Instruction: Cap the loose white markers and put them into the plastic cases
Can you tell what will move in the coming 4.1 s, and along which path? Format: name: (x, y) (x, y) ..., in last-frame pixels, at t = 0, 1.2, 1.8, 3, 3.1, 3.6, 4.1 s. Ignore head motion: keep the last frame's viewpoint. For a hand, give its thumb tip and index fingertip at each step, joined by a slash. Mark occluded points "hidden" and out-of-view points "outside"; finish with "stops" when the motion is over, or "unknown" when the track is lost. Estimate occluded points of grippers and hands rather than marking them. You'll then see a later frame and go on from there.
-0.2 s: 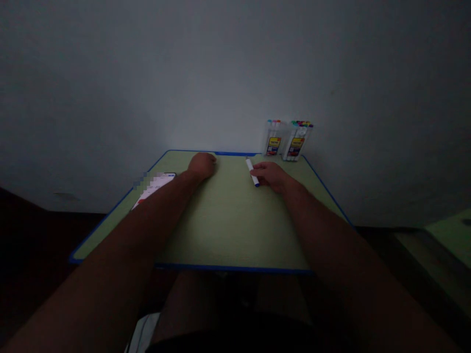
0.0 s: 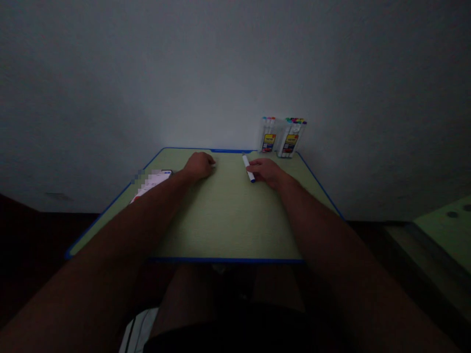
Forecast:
white marker cap with blue tip: (212, 164) (218, 177) stops
left hand: (211, 167)/(214, 164) (220, 174)/(220, 170) stops

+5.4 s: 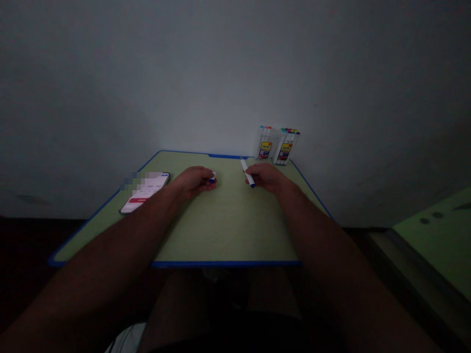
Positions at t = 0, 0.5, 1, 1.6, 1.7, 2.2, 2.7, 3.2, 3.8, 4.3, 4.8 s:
white marker with blue end: (247, 174) (246, 171) (238, 176) (236, 177) (236, 177) (237, 177) (235, 178) (234, 177) (234, 169) stops

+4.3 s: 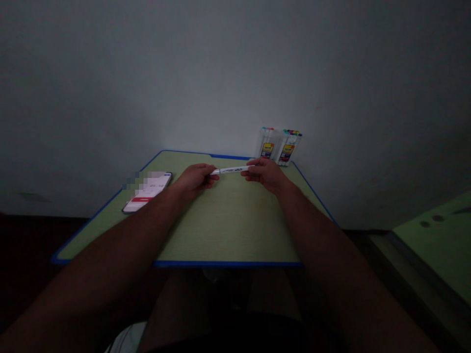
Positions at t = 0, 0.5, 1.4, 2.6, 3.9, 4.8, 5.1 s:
left hand: (215, 169)/(217, 170) (216, 172)/(217, 170) (216, 175)/(217, 170) (226, 175)/(222, 170) (219, 173)/(219, 170) stops
right hand: (247, 169)/(249, 165) (245, 169)/(248, 166) (240, 174)/(237, 164) (243, 180)/(242, 173) (250, 163)/(250, 162) (251, 162)/(254, 162) (251, 161)/(256, 162)

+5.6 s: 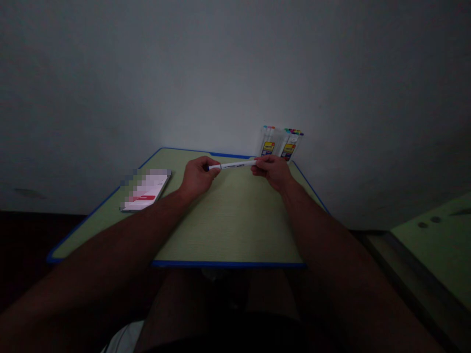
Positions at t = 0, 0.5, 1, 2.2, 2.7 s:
left hand: (219, 169)/(219, 168) (221, 167)/(221, 165) (231, 172)/(228, 164) (223, 174)/(223, 170) (223, 175)/(223, 171)
right hand: (253, 161)/(256, 161) (252, 163)/(255, 163) (246, 173)/(242, 168) (244, 170)/(243, 164) (239, 170)/(238, 165)

